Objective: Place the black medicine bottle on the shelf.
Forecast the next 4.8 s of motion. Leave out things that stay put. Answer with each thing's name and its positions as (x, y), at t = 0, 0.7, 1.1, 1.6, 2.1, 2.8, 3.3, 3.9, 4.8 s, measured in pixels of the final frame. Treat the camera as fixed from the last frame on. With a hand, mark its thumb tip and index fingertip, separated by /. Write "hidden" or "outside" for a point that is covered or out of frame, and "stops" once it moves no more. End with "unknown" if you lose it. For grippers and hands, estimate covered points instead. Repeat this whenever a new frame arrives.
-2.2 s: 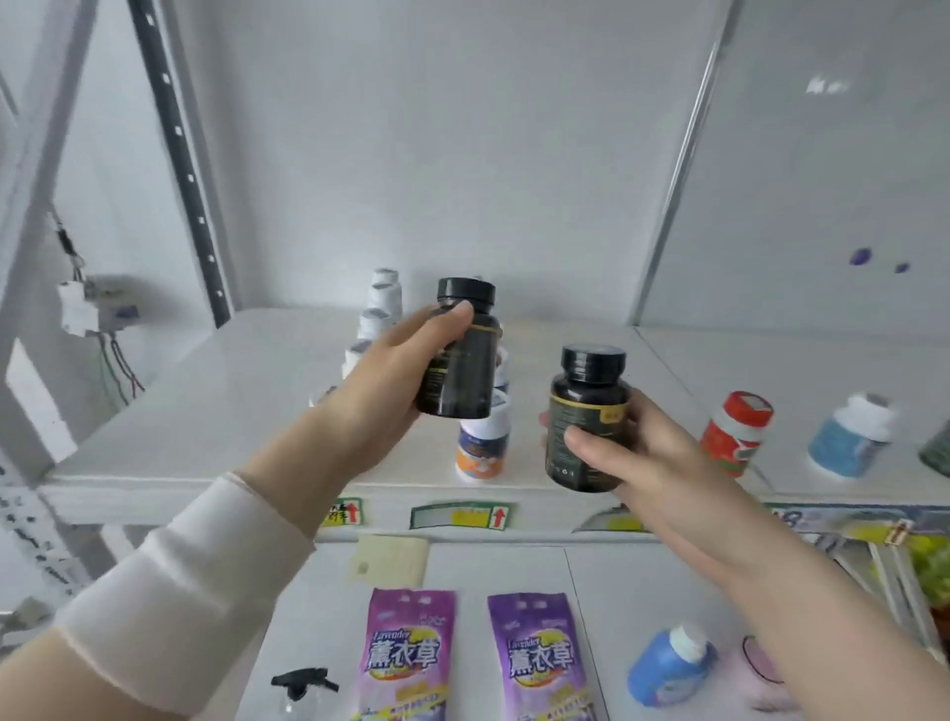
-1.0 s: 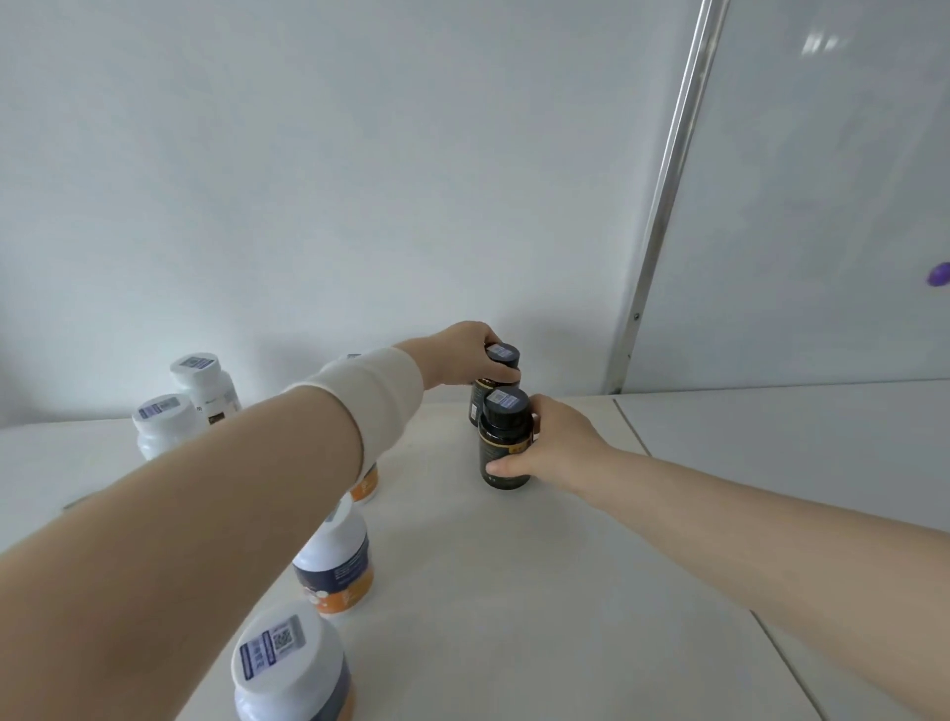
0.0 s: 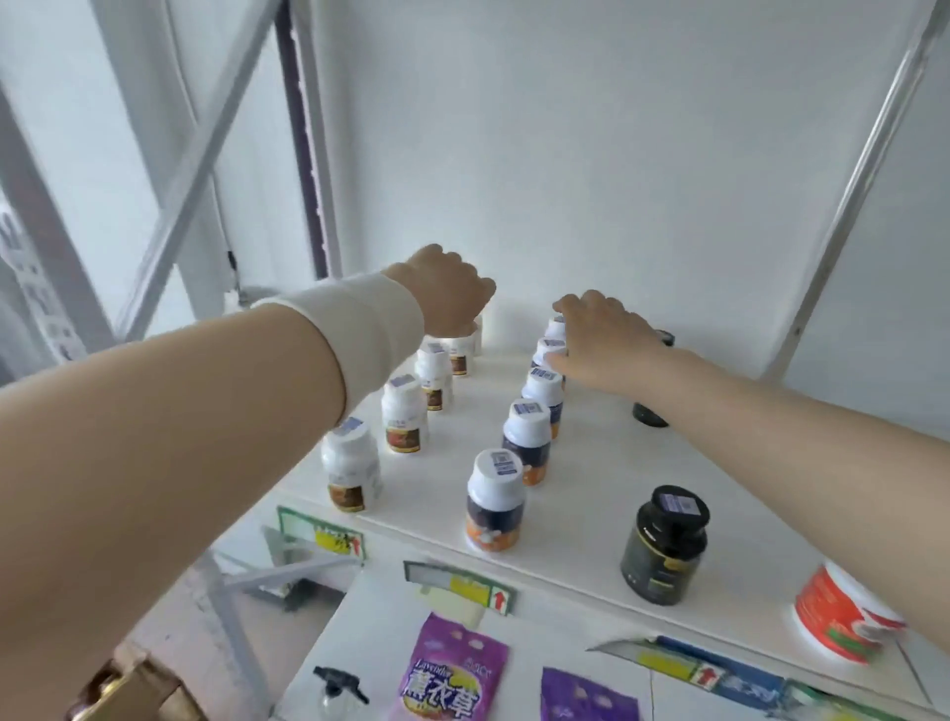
black medicine bottle: hidden outside outside outside outside outside outside outside (619, 492)
black medicine bottle: hidden (93, 690) (93, 690) (93, 690) (105, 697) (61, 674) outside outside outside
left hand: (477, 313)/(477, 287) outside outside outside (54, 708)/outside (17, 707)/outside outside outside (667, 397)/(680, 414)
right hand: (549, 348)/(560, 307) outside outside (35, 685)/(58, 675) (99, 693)/(93, 684) (51, 689)/(45, 671) outside outside outside/(678, 607)

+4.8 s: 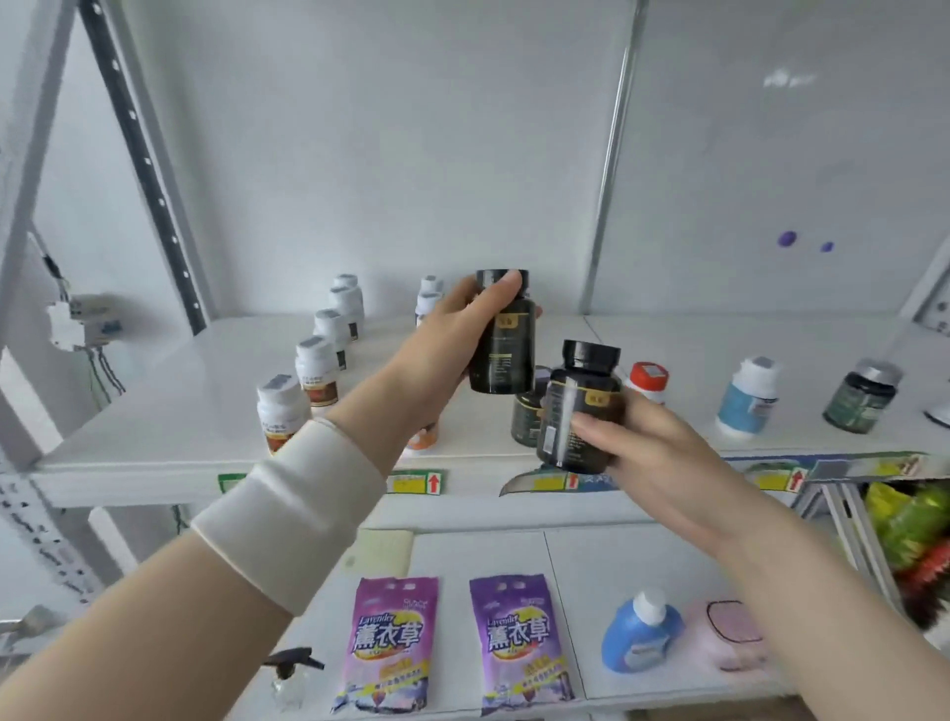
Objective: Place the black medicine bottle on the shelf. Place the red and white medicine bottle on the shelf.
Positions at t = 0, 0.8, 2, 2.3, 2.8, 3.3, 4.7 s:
black medicine bottle: (503, 332) (518, 322) (524, 327) stops
black medicine bottle: (582, 406) (539, 346) (532, 361) stops
left hand: (518, 279)/(526, 293) (534, 310)/(529, 302) (437, 317)/(436, 295) (213, 436)/(187, 420) outside outside outside
right hand: (552, 422)/(544, 391) (526, 362)/(525, 329) (473, 330)/(479, 299) (266, 400)/(290, 384) outside outside outside

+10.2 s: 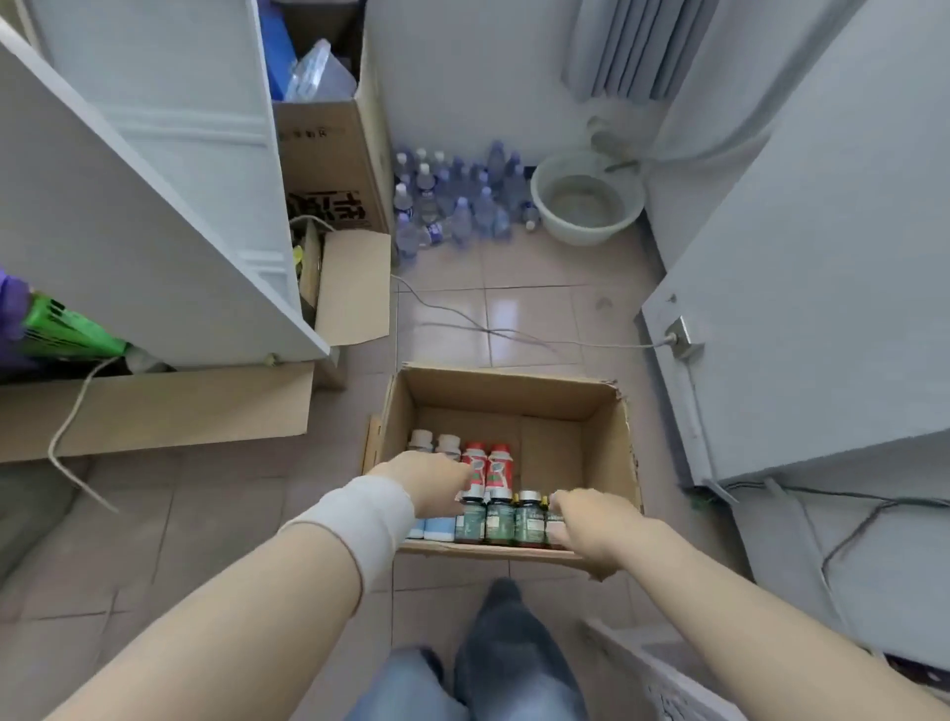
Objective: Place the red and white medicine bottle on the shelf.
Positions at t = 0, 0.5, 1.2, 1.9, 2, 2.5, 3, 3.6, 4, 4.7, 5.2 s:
red and white medicine bottle: (473, 467) (473, 465) (484, 437) (592, 461) (642, 519) hidden hidden hidden hidden hidden hidden
red and white medicine bottle: (500, 468) (499, 466) (539, 448) (697, 593) (765, 710) hidden hidden hidden hidden hidden hidden
left hand: (465, 498)/(468, 474) (479, 444)/(473, 432) (491, 420)/(495, 407) (601, 400)/(622, 429) (679, 464)/(681, 476) unknown
right hand: (544, 522)/(551, 506) (497, 468)/(513, 464) (526, 451)/(541, 446) (659, 602)/(687, 572) (715, 719)/(750, 673) unknown

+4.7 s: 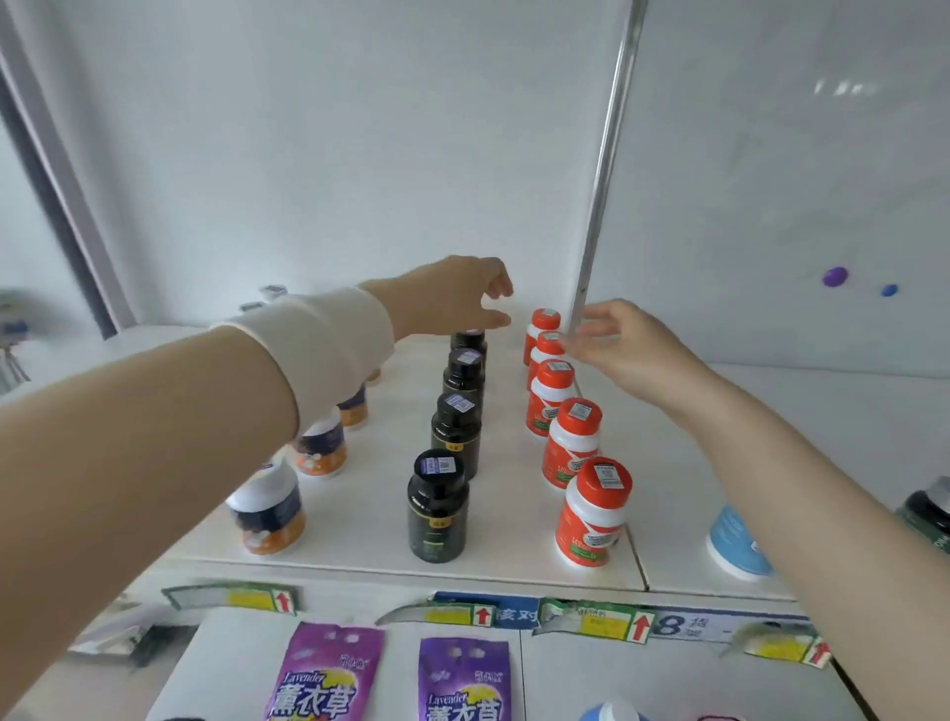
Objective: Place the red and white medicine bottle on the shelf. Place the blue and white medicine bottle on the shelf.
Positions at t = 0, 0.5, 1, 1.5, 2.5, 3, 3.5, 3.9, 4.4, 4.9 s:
blue and white medicine bottle: outside outside outside outside outside outside outside outside (290, 637) (629, 324)
blue and white medicine bottle: outside outside outside outside outside outside outside outside outside (747, 372)
left hand: (513, 314)/(509, 289) outside unknown
right hand: (552, 333)/(574, 304) outside outside outside outside outside outside outside outside/(516, 699) (724, 378)/(723, 358)

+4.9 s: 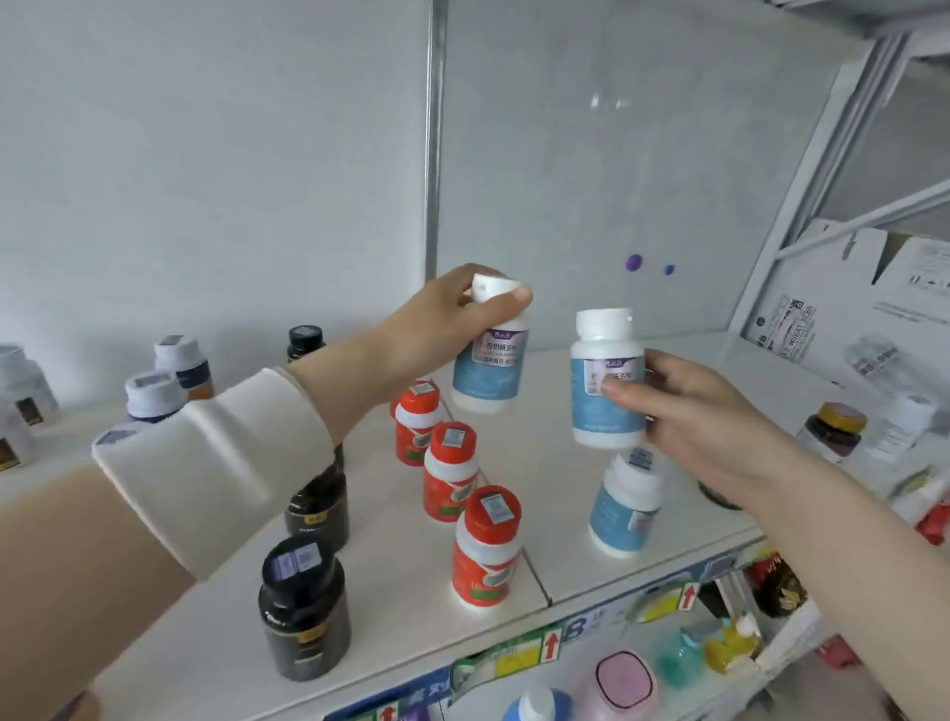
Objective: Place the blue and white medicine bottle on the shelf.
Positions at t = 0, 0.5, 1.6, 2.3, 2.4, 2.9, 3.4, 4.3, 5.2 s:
blue and white medicine bottle: (491, 345) (509, 339) (519, 322) hidden hidden hidden hidden hidden hidden
blue and white medicine bottle: (607, 378) (541, 367) (529, 370) hidden hidden hidden hidden hidden hidden
left hand: (527, 284)/(520, 285) (524, 325)/(502, 309) (454, 309)/(441, 281) unknown
right hand: (591, 390)/(579, 361) (530, 387)/(528, 354) (506, 338)/(502, 293) unknown

